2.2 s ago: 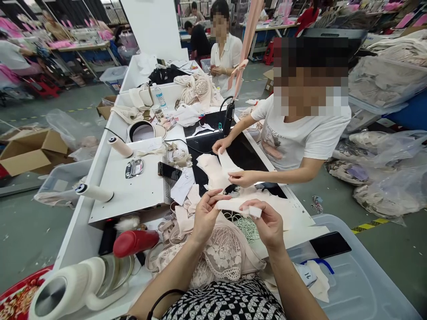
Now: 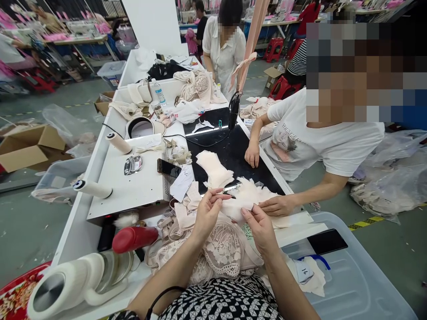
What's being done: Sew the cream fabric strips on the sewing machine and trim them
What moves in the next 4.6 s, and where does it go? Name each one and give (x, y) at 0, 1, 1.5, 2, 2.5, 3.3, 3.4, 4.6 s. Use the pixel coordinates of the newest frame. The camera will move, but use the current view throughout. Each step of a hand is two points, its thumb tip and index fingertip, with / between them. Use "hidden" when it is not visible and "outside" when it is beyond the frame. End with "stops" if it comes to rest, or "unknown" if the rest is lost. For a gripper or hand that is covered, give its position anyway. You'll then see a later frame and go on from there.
cream fabric piece: (236, 208) (285, 216) (265, 207) hidden hidden hidden hidden hidden
white paper slip with handwritten number: (182, 182) (182, 182) (182, 182) (182, 182) (182, 182) (193, 166) (199, 174) (215, 204)
left hand: (225, 198)/(223, 190) (220, 194)/(220, 188) (216, 191)/(216, 186) (215, 191)/(216, 186) (198, 201)/(201, 196) (188, 197)/(192, 192) (184, 197)/(182, 190) (182, 194)/(191, 190)
right hand: (241, 207)/(237, 203) (302, 203)/(305, 207) (263, 193)/(260, 190) (248, 190)/(248, 188) (208, 184)/(207, 181) (191, 171)/(193, 179) (202, 175)/(205, 180) (214, 202)/(214, 205)

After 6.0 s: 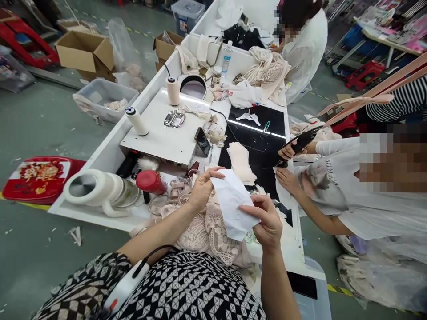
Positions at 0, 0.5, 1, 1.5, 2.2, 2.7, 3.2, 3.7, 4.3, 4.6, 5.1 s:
white paper slip with handwritten number: (234, 204) (240, 184) (233, 180) (222, 170) (234, 180) (237, 186) (249, 184) (252, 184) (242, 174) (239, 175) (249, 203)
left hand: (223, 179)/(223, 179) (222, 173)/(220, 174) (217, 167)/(214, 168) (207, 169)/(209, 166) (222, 176)/(216, 171) (225, 179)/(221, 174) (227, 185)/(225, 183) (229, 187)/(227, 189) (219, 177)/(217, 177) (217, 176)/(214, 176) (217, 177)/(226, 185)
right hand: (246, 210)/(239, 206) (250, 192)/(246, 199) (249, 191)/(245, 199) (236, 199)/(233, 205) (249, 190)/(242, 186) (254, 189)/(249, 190) (271, 183)/(265, 181) (278, 181)/(270, 179) (271, 176)/(264, 173) (267, 176)/(262, 172) (264, 176)/(258, 173)

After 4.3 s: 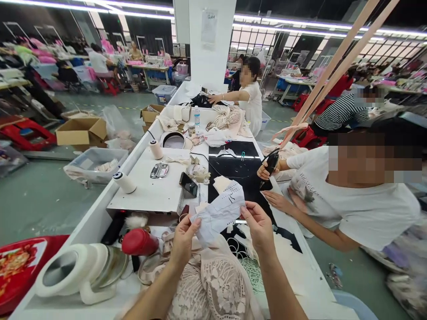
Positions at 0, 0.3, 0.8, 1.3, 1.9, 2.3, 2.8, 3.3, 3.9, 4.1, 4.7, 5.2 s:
white paper slip with handwritten number: (220, 212) (215, 213) (228, 239) (227, 249) (219, 226) (216, 225) (244, 222) (288, 242) (276, 246) (273, 245) (243, 224) (222, 223)
left hand: (200, 219)/(200, 220) (198, 219)/(198, 219) (198, 220)/(210, 225) (206, 224)/(206, 231) (203, 215)/(201, 221) (202, 215)/(200, 220) (210, 221)/(202, 219) (229, 226)/(227, 231) (233, 234)/(226, 232) (232, 233)/(219, 238) (226, 228)/(217, 228) (216, 222)/(212, 228)
right hand: (242, 207)/(239, 205) (239, 207)/(238, 204) (238, 208)/(235, 205) (228, 218)/(223, 215) (235, 230)/(230, 224) (233, 232)/(229, 229) (236, 229)/(236, 228) (250, 233)/(248, 229) (242, 235)/(237, 229) (240, 235)/(235, 228) (237, 236)/(232, 231) (234, 235)/(229, 232)

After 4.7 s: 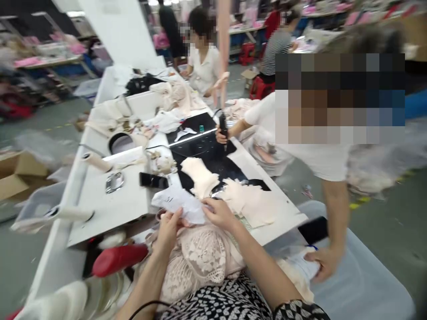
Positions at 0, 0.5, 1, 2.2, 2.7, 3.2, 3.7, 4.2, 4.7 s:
white paper slip with handwritten number: (179, 204) (163, 211) (153, 217) (191, 202) stops
left hand: (187, 209)/(184, 212) (176, 208)/(178, 215) (169, 208)/(172, 219) (172, 209)/(178, 205) stops
right hand: (205, 210)/(199, 207) (199, 210)/(197, 210) (192, 217)/(195, 217) (194, 214)/(201, 221) (195, 215)/(203, 221) (198, 220)/(205, 224) (199, 218)/(199, 222) (198, 219)/(199, 223) (229, 192)/(229, 193)

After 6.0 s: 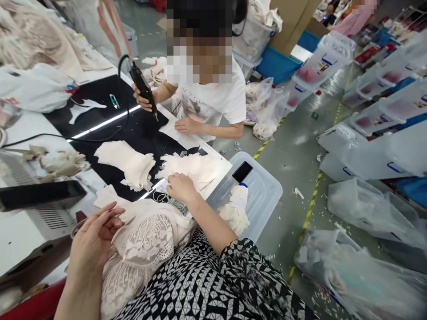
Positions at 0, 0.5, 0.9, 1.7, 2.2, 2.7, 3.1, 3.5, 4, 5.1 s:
white paper slip with handwritten number: (162, 188) (165, 190) (156, 198) (148, 204) (95, 195) (42, 221) (38, 227) (35, 230) (41, 230) (8, 301)
left hand: (113, 209)/(114, 204) (108, 211)/(111, 205) (88, 216)/(102, 207) (78, 222)/(98, 211) (76, 222)/(97, 211) (72, 222)/(98, 209) (73, 222)/(94, 211) (60, 224)/(77, 212) (60, 223)/(67, 217) (54, 237)/(78, 234)
right hand: (169, 184)/(170, 183) (176, 183)/(173, 180) (174, 187)/(174, 182) (173, 192)/(173, 195) (145, 181)/(155, 183) (109, 206)/(120, 207) (123, 185)/(129, 181) (121, 187)/(131, 187) (121, 190)/(134, 190) (73, 221)/(98, 215)

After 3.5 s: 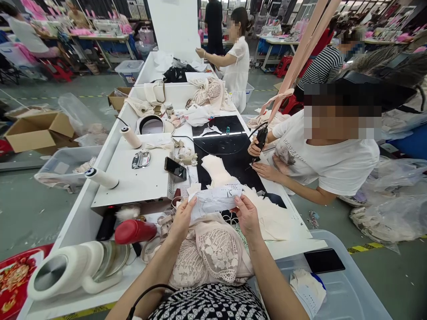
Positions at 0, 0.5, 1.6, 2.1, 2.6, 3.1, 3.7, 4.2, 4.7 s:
white paper slip with handwritten number: (216, 200) (213, 201) (222, 231) (220, 212) (219, 206) (219, 202) (220, 196) stops
left hand: (197, 196)/(199, 193) (192, 194)/(193, 192) (201, 204)/(201, 209) (198, 199)/(195, 206) (197, 198)/(194, 205) (198, 200)/(195, 206) (195, 199)/(192, 206) stops
right hand: (235, 197)/(234, 199) (234, 198)/(234, 202) (214, 203)/(219, 207) (219, 204)/(216, 199) (227, 203)/(226, 201) (232, 196)/(232, 194) (234, 197)/(230, 190) (230, 197)/(227, 192) (230, 195)/(229, 195)

